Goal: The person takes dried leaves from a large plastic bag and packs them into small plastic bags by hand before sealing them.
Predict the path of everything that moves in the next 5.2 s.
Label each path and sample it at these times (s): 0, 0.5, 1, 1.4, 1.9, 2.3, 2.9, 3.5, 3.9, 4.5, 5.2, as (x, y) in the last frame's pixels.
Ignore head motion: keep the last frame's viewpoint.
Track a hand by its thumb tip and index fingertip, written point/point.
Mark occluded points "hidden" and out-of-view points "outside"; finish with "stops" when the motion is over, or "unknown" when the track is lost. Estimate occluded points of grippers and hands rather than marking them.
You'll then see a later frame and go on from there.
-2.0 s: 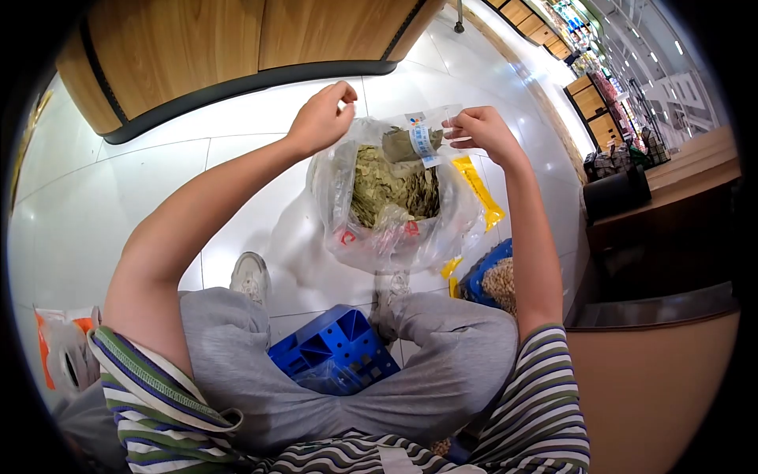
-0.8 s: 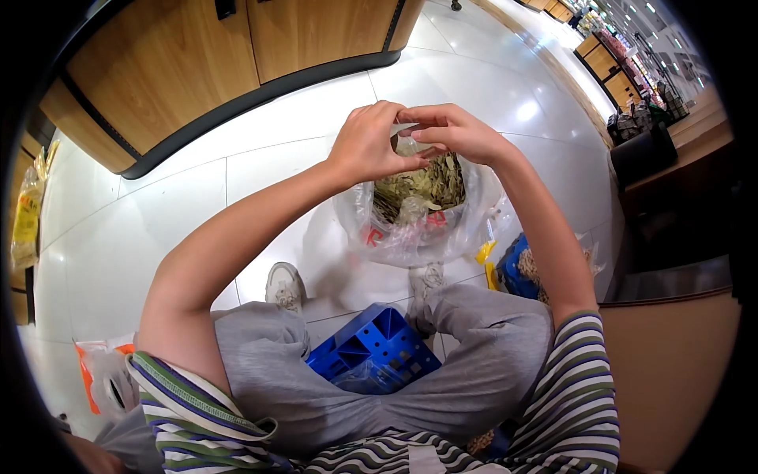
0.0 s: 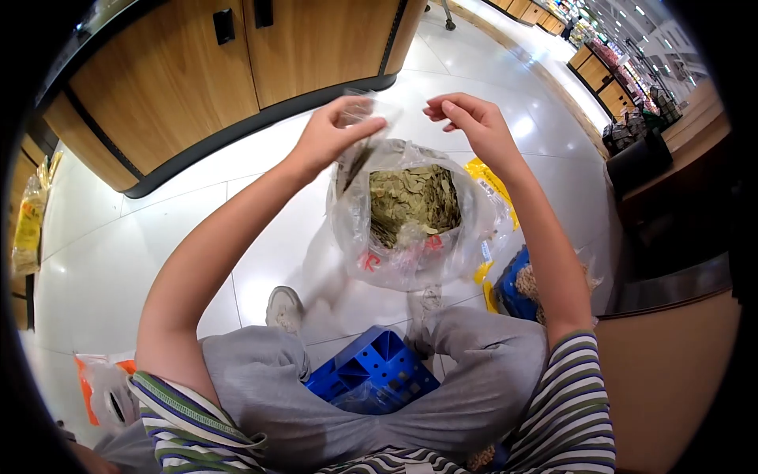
small clear plastic bag with blue and white label: (359, 145) (279, 148) (285, 127) (300, 121) (317, 122) (390, 143) (398, 194) (410, 196) (424, 194) (427, 188) (426, 186)
fan-shaped bunch of dried bay leaves: hidden hidden hidden hidden (417, 197) (417, 220) (452, 177) (437, 180) (444, 178) (441, 168) (431, 171)
left hand: (379, 123)/(374, 107) (285, 147)/(260, 124) (289, 124)/(263, 93) (315, 135)/(293, 92) (328, 144)/(310, 91) (408, 174)/(394, 95) (408, 222)/(390, 162) (419, 216)/(402, 156) (431, 218)/(416, 160) (435, 212)/(412, 155) (436, 210)/(411, 154)
right hand: (443, 103)/(429, 106) (442, 222)/(439, 218) (383, 198)/(394, 187) (391, 199)/(396, 198) (427, 193)/(431, 195) (443, 184)/(444, 188) (475, 175)/(476, 180) (456, 176)/(461, 184) (458, 171)/(464, 181) (452, 161)/(462, 170) (442, 166)/(453, 173)

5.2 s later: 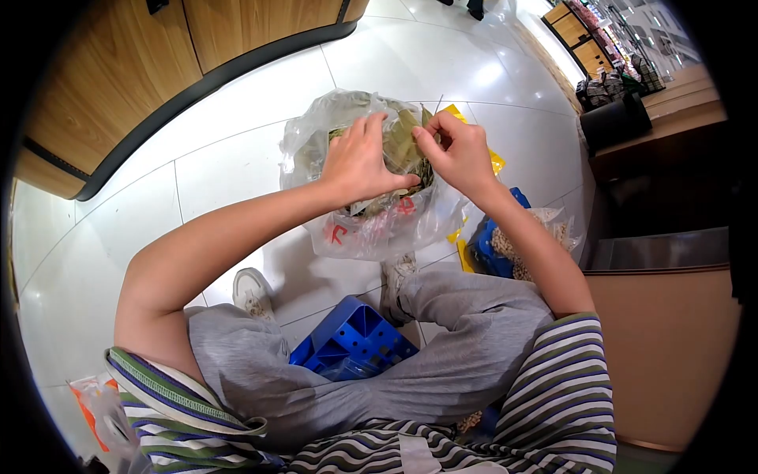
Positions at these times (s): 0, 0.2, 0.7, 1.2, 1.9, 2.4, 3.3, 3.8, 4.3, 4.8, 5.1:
small clear plastic bag with blue and white label: (398, 152) (398, 148) (403, 158) (405, 161) (402, 153) (399, 153) (400, 161) (402, 167) (394, 163) (395, 176) (394, 175)
fan-shaped bunch of dried bay leaves: (405, 135) (401, 139) (407, 150) (412, 156) (407, 149) (401, 149) hidden hidden hidden hidden hidden
left hand: (411, 180)/(379, 113) (413, 178)/(379, 110) (412, 188)/(396, 115) (411, 193)/(398, 120) (414, 188)/(388, 118) (416, 185)/(387, 117) (412, 198)/(393, 122) (413, 198)/(403, 126) (410, 190)/(396, 119) (405, 196)/(409, 128) (404, 197)/(404, 128)
right hand: (419, 129)/(432, 137) (413, 135)/(426, 141) (414, 157)/(434, 167) (428, 150)/(440, 159) (430, 143)/(422, 144) (413, 166)/(418, 159) (429, 151)/(427, 147) (415, 159)/(408, 152) (406, 160)/(405, 166) (401, 172)/(401, 169) (397, 167)/(399, 161)

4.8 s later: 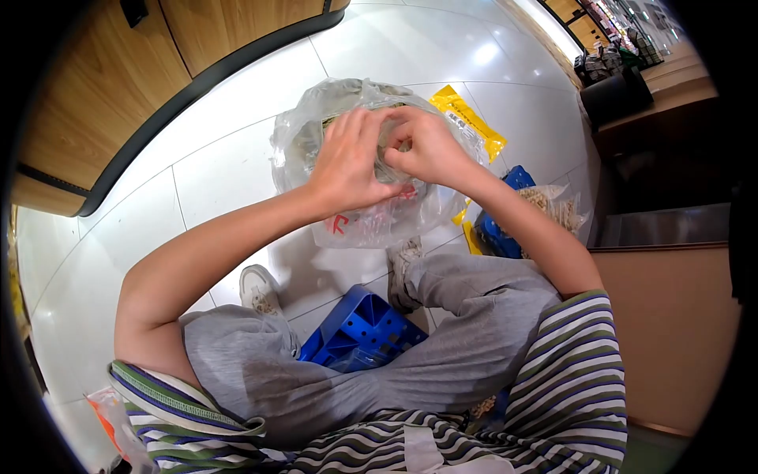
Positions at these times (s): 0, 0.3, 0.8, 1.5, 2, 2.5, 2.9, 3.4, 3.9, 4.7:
small clear plastic bag with blue and white label: (386, 160) (386, 159) (389, 160) (377, 136) (382, 130) (382, 140) (376, 126) (382, 168) (351, 171) (311, 179)
left hand: (399, 180)/(395, 110) (397, 180)/(391, 110) (403, 185)/(400, 112) (344, 113)/(346, 121) (353, 125)/(341, 116) (352, 135)/(345, 122) (362, 133)/(322, 99) (395, 209)/(376, 95) (361, 200)/(344, 134) (322, 204)/(305, 147)
right hand: (392, 155)/(393, 152) (388, 151)/(390, 145) (387, 164)/(388, 160) (403, 139)/(402, 135) (413, 130)/(407, 126) (412, 136)/(407, 137) (429, 118)/(421, 118) (385, 160)/(386, 160) (404, 118)/(386, 117) (352, 197)/(355, 195)

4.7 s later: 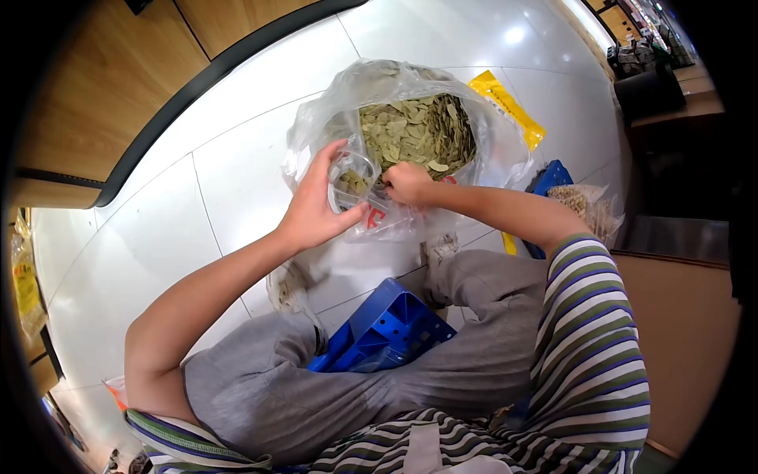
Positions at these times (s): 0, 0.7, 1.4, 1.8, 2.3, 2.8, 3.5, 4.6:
small clear plastic bag with blue and white label: (352, 178) (365, 173) (399, 172) (400, 172) (404, 174) (410, 175) (399, 165) (352, 163)
dried bay leaf: hidden (403, 146) (399, 152) (397, 159) (399, 169) hidden hidden hidden
left hand: (364, 206)/(344, 140) (376, 203)/(356, 141) (406, 198)/(383, 131) (407, 196)/(383, 130) (411, 197)/(391, 131) (415, 202)/(406, 132) (406, 200)/(383, 126) (368, 189)/(330, 129)
right hand: (390, 189)/(392, 188) (418, 138)/(425, 147) (409, 158)/(426, 165) (407, 155)/(427, 169) (409, 171)/(423, 176) (410, 174)/(411, 165) (414, 145)/(404, 145) (384, 146)/(389, 143)

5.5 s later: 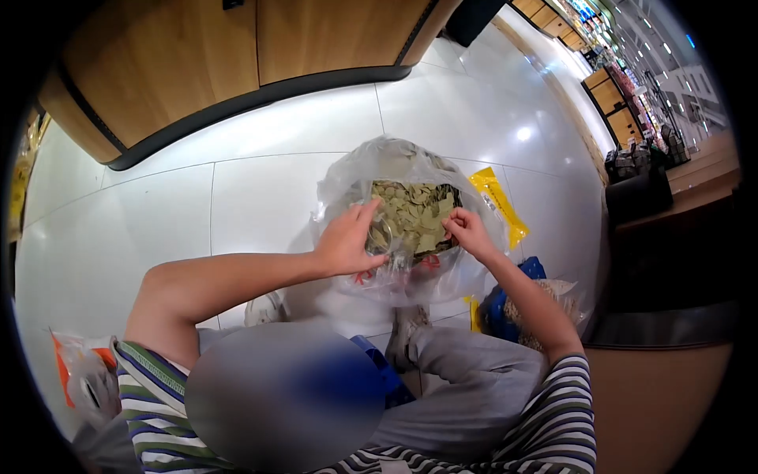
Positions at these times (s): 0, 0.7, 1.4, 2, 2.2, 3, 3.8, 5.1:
small clear plastic bag with blue and white label: (383, 232) (391, 234) (401, 243) (400, 226) (396, 224) (399, 232) (405, 237) (406, 240)
small bunch of dried bay leaves: (430, 230) (429, 214) (419, 209) (428, 193) (425, 198) (413, 208) (406, 227) hidden
left hand: (383, 257)/(376, 200) (387, 256)/(383, 198) (401, 267)/(405, 209) (402, 247)/(387, 189) (401, 244)/(384, 187) (399, 252)/(394, 191) (399, 255)/(402, 193) (396, 260)/(403, 198)
right hand: (441, 222)/(445, 226) (437, 215)/(442, 216) (425, 214)/(428, 213) (443, 197)/(443, 194) (437, 205)/(434, 199) (421, 212)/(422, 204) (417, 227)/(424, 231) (401, 229)/(399, 223)

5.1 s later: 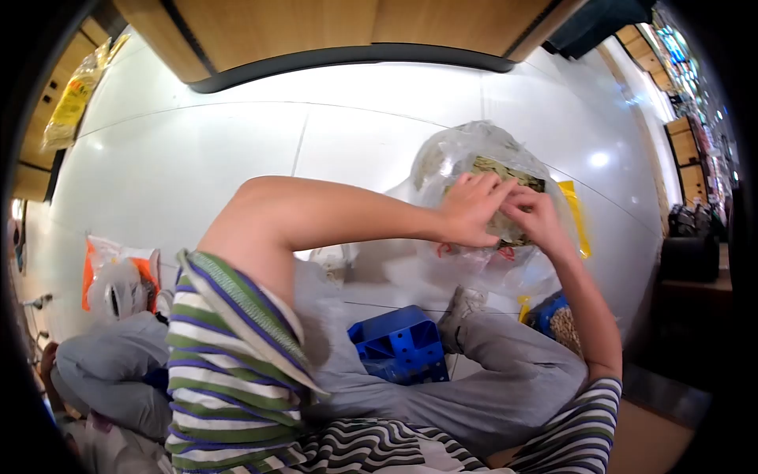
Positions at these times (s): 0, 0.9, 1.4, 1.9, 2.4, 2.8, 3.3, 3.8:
small clear plastic bag with blue and white label: (506, 220) (505, 212) (503, 219) (495, 219) (500, 228) (492, 233) stops
left hand: (492, 237)/(515, 181) (490, 183)/(484, 185) (487, 189)/(482, 196) (498, 212)/(493, 199) (497, 249)/(507, 200) (501, 233)/(490, 222) (502, 205)/(487, 219) (500, 205)/(486, 219)
right hand: (503, 209)/(500, 204) (533, 214)/(532, 211) (529, 217)/(530, 219) (520, 217)/(524, 219) (515, 220)/(523, 224) (517, 239)/(518, 233) (519, 239)/(514, 225) (518, 242)/(510, 232)

